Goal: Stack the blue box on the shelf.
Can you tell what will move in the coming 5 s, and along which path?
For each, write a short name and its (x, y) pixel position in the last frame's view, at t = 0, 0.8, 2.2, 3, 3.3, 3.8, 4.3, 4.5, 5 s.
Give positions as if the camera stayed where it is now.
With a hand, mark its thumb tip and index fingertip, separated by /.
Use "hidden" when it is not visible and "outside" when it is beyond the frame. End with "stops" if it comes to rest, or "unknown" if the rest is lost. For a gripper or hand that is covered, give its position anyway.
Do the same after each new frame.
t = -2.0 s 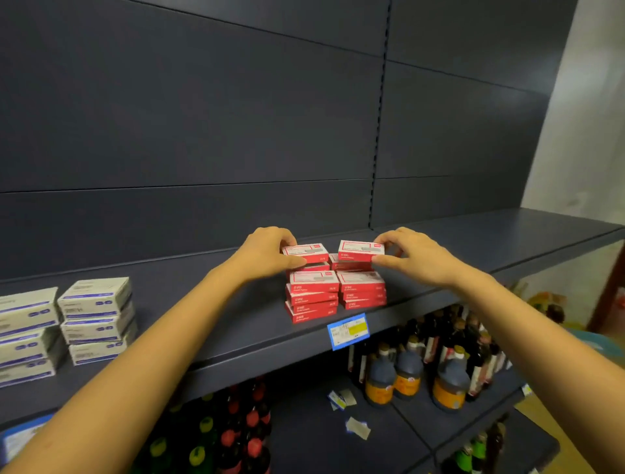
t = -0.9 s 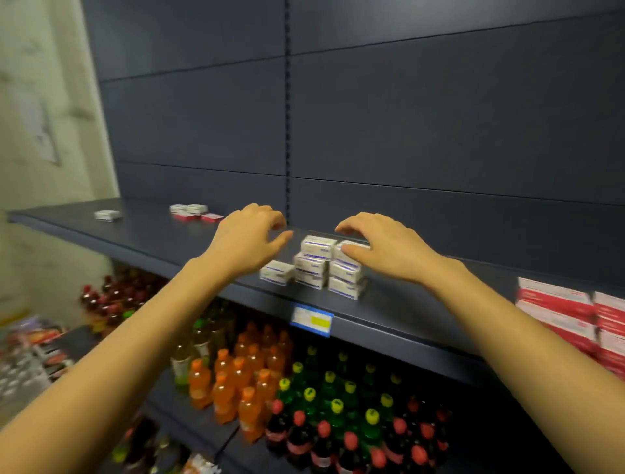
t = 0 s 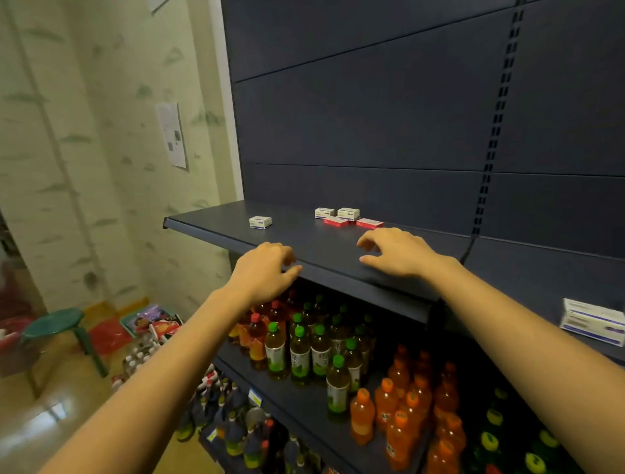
white and blue paper clip box: (324, 212) (324, 212) (345, 193) (552, 282) outside outside stops
white and blue paper clip box: (349, 213) (349, 213) (371, 217) outside outside outside outside outside outside
left hand: (302, 261)/(294, 256) (299, 211)/(297, 208) (340, 200)/(346, 186) (534, 298)/(548, 269) outside outside outside (601, 283)/(584, 272) (386, 265)/(375, 258)
right hand: (358, 253)/(355, 240) (344, 213)/(354, 202) (369, 222)/(382, 211) outside outside outside outside outside (453, 286)/(440, 264)

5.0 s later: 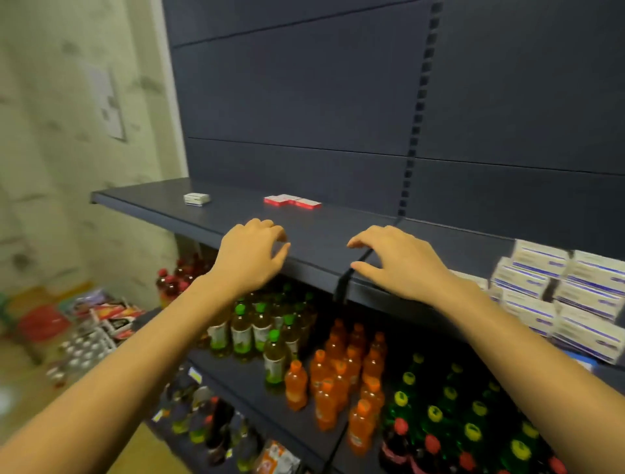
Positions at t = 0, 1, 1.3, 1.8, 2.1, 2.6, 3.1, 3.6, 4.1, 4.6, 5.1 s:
red and white staple box: (276, 200) (276, 200) (276, 200) (275, 200) (277, 202) (277, 193) (346, 220) (560, 330) outside outside outside
red and white staple box: (308, 203) (308, 203) (308, 203) (309, 198) (303, 197) (298, 203) (383, 250) outside outside outside outside
left hand: (293, 238)/(287, 232) (223, 201)/(225, 201) (249, 190)/(251, 189) (265, 200)/(271, 188) (267, 203)/(274, 200) (266, 195)/(275, 186) (327, 224)/(343, 210) (531, 333)/(553, 302) outside outside outside
right hand: (349, 257)/(343, 237) (269, 211)/(276, 202) (297, 206)/(314, 193) (308, 200)/(321, 194) (301, 198)/(316, 193) (296, 206)/(314, 201) (383, 261)/(409, 253) outside outside outside outside

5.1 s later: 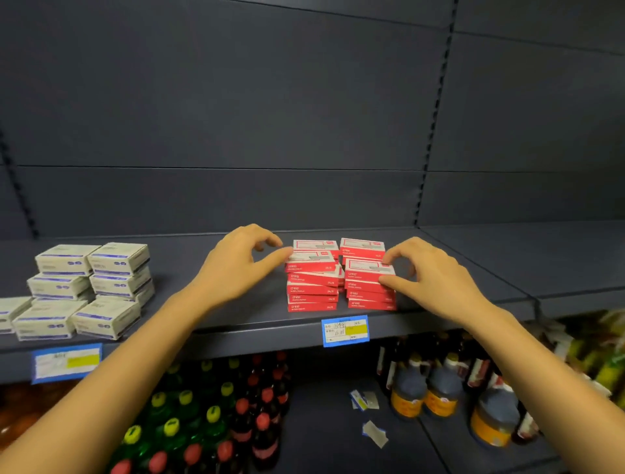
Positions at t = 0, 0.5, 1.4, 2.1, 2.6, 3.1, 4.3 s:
left hand: (290, 248)/(283, 244) (154, 265)/(148, 262) outside outside outside outside outside
right hand: (378, 273)/(382, 256) (238, 265)/(226, 246) outside outside outside outside outside

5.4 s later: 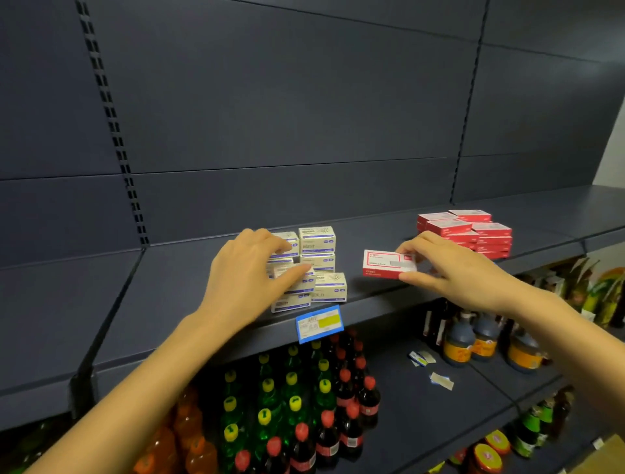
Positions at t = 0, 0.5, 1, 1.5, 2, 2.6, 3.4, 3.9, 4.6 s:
white and blue paper clip box: (286, 243) (286, 243) (286, 243) (286, 243) (286, 243) (280, 243) (251, 241) (254, 241) (260, 235)
white and blue paper clip box: (317, 238) (317, 238) (317, 238) (317, 238) (317, 238) (317, 237) (288, 233) (279, 238) (282, 232)
red and white staple box: (389, 264) (455, 227) (491, 219) (482, 217) (482, 217) hidden hidden hidden hidden
left hand: (308, 263)/(289, 249) (400, 217)/(386, 212) (436, 217)/(420, 216) (423, 227)/(406, 227) (310, 236)/(295, 235) (277, 250)/(270, 232) (247, 247)/(243, 239) (248, 244)/(249, 234) (264, 263)/(271, 250)
right hand: (397, 272)/(392, 250) (470, 231)/(460, 213) (506, 223)/(493, 208) (487, 213)/(478, 203) (366, 233)/(352, 214) (320, 246)/(314, 223) (292, 239)/(291, 226) (282, 241)/(282, 228) (313, 224)/(303, 228)

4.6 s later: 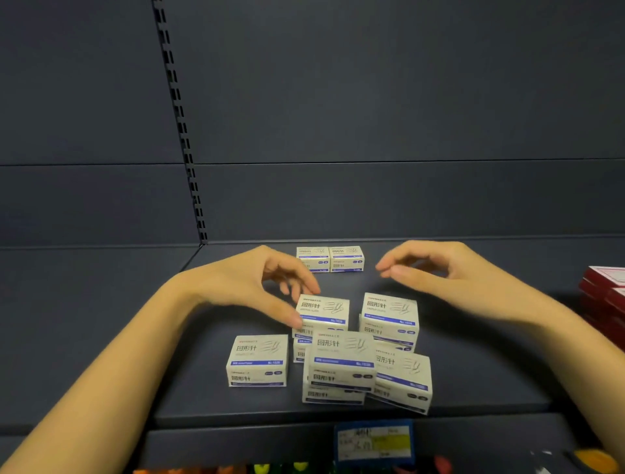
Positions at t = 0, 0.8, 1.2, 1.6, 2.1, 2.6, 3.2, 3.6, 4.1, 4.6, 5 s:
white and blue paper clip box: (322, 314) (309, 248) (314, 245) stops
white and blue paper clip box: (390, 315) (368, 252) (352, 241) stops
white and blue paper clip box: (301, 350) (301, 350) (301, 350) (301, 350) (301, 350) (318, 333) (311, 281) (313, 278) (315, 272) stops
white and blue paper clip box: (391, 341) (391, 341) (391, 341) (391, 341) (391, 341) (386, 330) (374, 298) (357, 279) (351, 272) stops
left hand: (304, 321)/(323, 295) (304, 259)/(299, 238) (308, 251)/(304, 234) (305, 246)/(301, 227) (316, 261)/(317, 251) (309, 345)/(315, 324) (297, 287)/(303, 271) (301, 282)/(301, 267) (306, 274)/(309, 263) (278, 315)/(283, 297) (250, 382)/(261, 340)
right hand: (390, 272)/(375, 271) (371, 265)/(370, 245) (354, 245)/(360, 229) (350, 247)/(354, 230) (365, 239)/(363, 222) (400, 340)/(378, 313) (384, 304)/(375, 282) (365, 281)/(361, 267) (359, 274)/(356, 264) (370, 286)/(352, 288) (351, 405)/(337, 336)

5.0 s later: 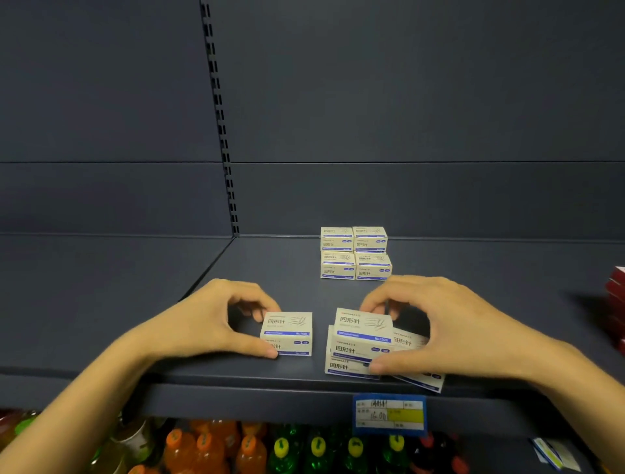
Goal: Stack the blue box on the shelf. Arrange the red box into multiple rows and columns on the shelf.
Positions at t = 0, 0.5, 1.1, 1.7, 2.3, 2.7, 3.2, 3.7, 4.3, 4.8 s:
white and blue paper clip box: (347, 366) (347, 366) (347, 366) (347, 366) (355, 352) (334, 321) (339, 250) (339, 251) (348, 251) (348, 251)
white and blue paper clip box: (415, 354) (415, 354) (415, 354) (415, 354) (414, 357) (420, 342) (384, 253) (376, 252) stops
white and blue paper clip box: (363, 335) (390, 267) (380, 282) stops
white and blue paper clip box: (287, 333) (330, 277) (337, 280) stops
left hand: (279, 350)/(288, 317) (327, 290)/(320, 267) (332, 289)/(323, 267) (330, 271)/(322, 254) (341, 369)/(344, 328) (322, 339)/(325, 303) (332, 260)/(325, 239) (331, 258)/(324, 240) (351, 250)/(351, 245) (574, 278)/(570, 268)
right hand: (369, 371)/(358, 315) (390, 287)/(393, 258) (381, 296)/(386, 269) (395, 273)/(396, 257) (426, 394)/(411, 332) (428, 363)/(419, 331) (387, 265)/(388, 244) (379, 261)/(385, 239) (425, 261)/(421, 243) outside/(605, 250)

